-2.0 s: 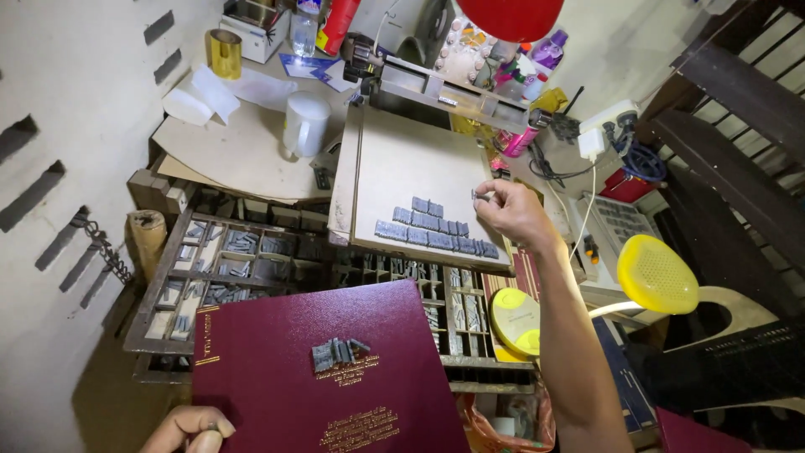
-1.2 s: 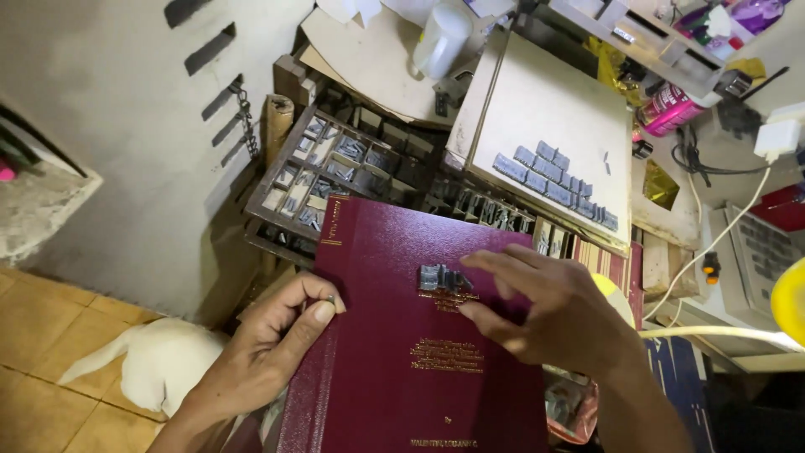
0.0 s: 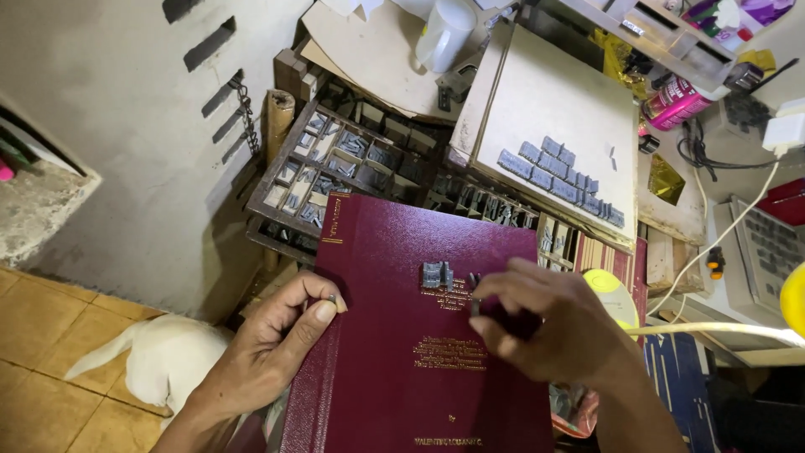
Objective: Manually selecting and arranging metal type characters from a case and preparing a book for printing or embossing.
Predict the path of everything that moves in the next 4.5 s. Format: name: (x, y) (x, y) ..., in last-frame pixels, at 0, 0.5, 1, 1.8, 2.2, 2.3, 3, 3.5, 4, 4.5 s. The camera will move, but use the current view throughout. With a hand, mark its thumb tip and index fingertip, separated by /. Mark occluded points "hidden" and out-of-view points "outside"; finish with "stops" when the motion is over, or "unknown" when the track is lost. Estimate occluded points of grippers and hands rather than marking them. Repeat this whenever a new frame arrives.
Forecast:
maroon book cover with gold lettering: (424, 331) (428, 333) (416, 299) (426, 330) stops
thin metal type piece: hidden (452, 280) (635, 147) (610, 149) stops
flat metal spacer: (475, 307) (462, 320) stops
left hand: (327, 306)/(344, 311) (328, 307)/(342, 312) (317, 303)/(326, 309) (326, 308)/(342, 316) stops
right hand: (477, 316)/(477, 307) (454, 296)/(456, 269) (620, 161)/(617, 159) (501, 303)/(481, 262) (492, 302)/(481, 275) (493, 306)/(487, 276) (487, 303)/(473, 290) (501, 285)/(502, 294) (502, 287)/(482, 287) (505, 297)/(496, 295)

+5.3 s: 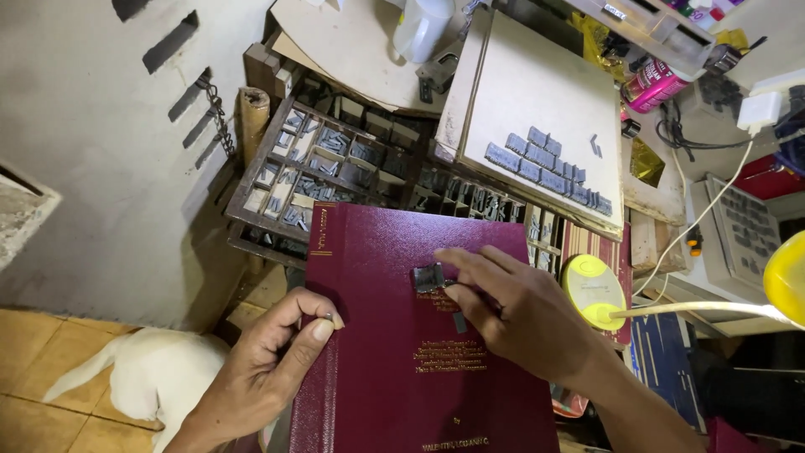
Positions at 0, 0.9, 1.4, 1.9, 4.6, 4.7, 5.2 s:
flat metal spacer: (460, 322) (450, 326) (445, 325) (455, 334) hidden hidden (617, 166)
right hand: (452, 294)/(438, 250) (459, 342)/(452, 295) (458, 340)/(472, 347) (453, 338)/(473, 347) (640, 219)/(641, 224) (641, 184)/(643, 189) (622, 167)/(610, 154)

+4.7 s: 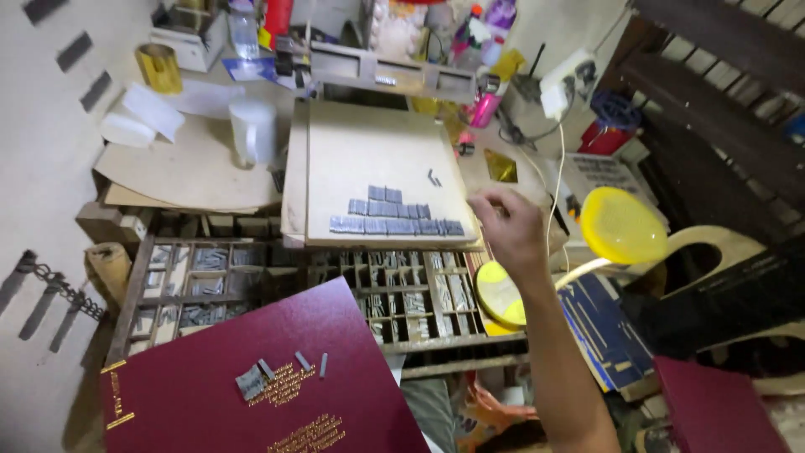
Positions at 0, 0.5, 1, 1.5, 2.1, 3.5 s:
maroon book cover with gold lettering: hidden hidden (276, 403) (280, 439) (271, 439) hidden
slender metal type piece: (323, 365) (323, 365) (323, 365) (323, 365) (262, 378) hidden
slender metal type piece: (302, 361) (302, 361) (302, 361) (302, 361) (244, 382) hidden
right hand: (468, 204)/(472, 207) (453, 194)/(440, 187) (473, 224)/(470, 210) (357, 383)/(356, 368) (295, 375)/(282, 372) (497, 206)/(483, 203)

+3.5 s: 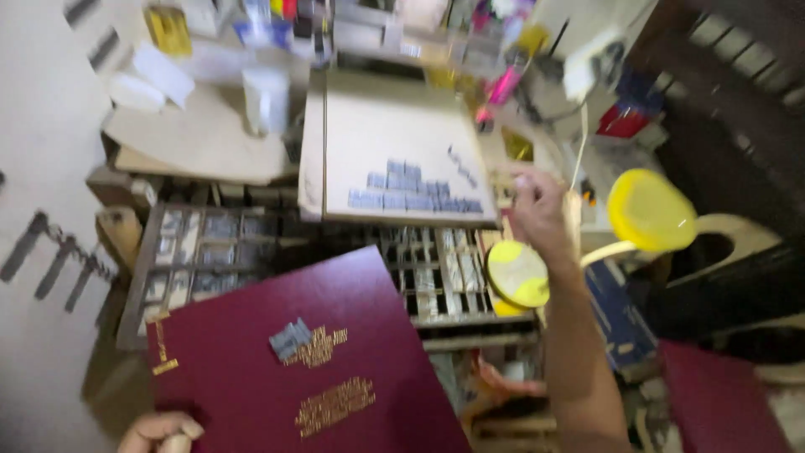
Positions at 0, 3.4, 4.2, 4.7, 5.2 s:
right hand: (519, 186)/(504, 182) (422, 46)/(424, 30) (447, 84)/(438, 75) (385, 334)/(374, 318) (345, 327)/(329, 303)

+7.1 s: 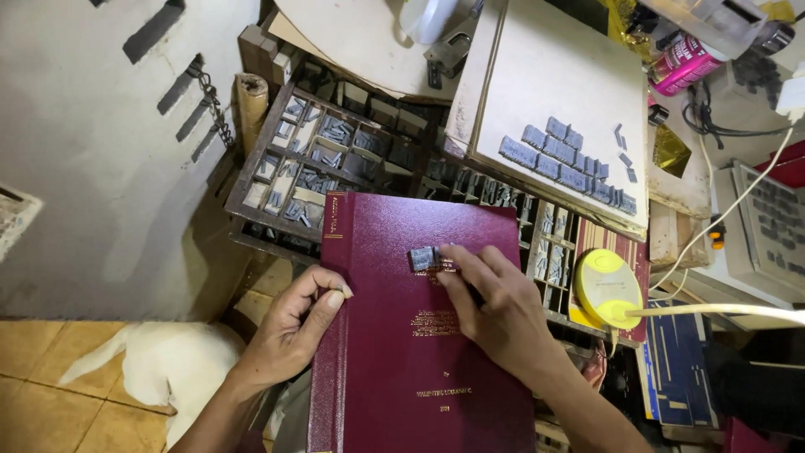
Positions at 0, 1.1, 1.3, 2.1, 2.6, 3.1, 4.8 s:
small block of metal type: (421, 259) (421, 259) (421, 259) (421, 259) (421, 259) (421, 259) (516, 99)
right hand: (444, 278)/(447, 248) (449, 269)/(456, 241) (448, 268)/(456, 239) (460, 259)/(457, 241) (454, 272)/(445, 255) (446, 265)/(445, 249) (528, 93)/(546, 80)

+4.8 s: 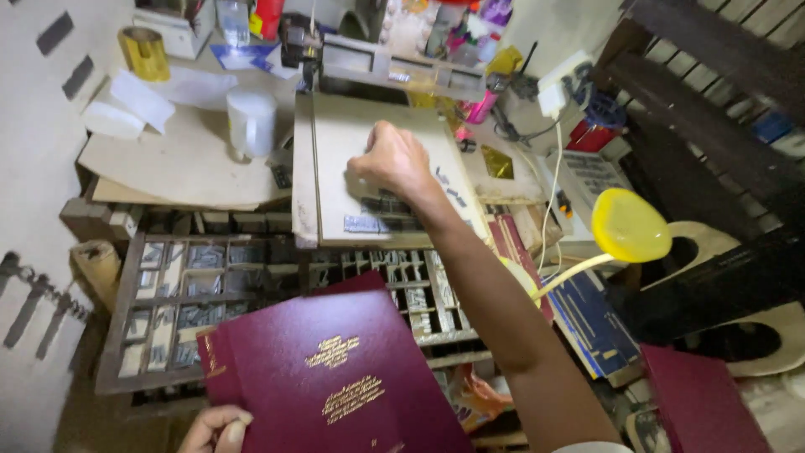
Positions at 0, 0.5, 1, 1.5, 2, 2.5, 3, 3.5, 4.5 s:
maroon book cover with gold lettering: hidden (367, 405) (553, 434) (734, 441) outside (710, 419) (710, 419) (710, 419) hidden
small block of metal type: (356, 176) (376, 163) stops
tiny metal type piece: hidden hidden hidden (461, 379) (461, 388) (464, 376) (469, 363) (451, 340) (420, 313)
right hand: (361, 171)/(371, 155) (466, 362)/(458, 360) outside outside outside (648, 364)/(645, 363) (497, 376)/(493, 367) (455, 343)/(451, 336) (425, 316)/(419, 313)

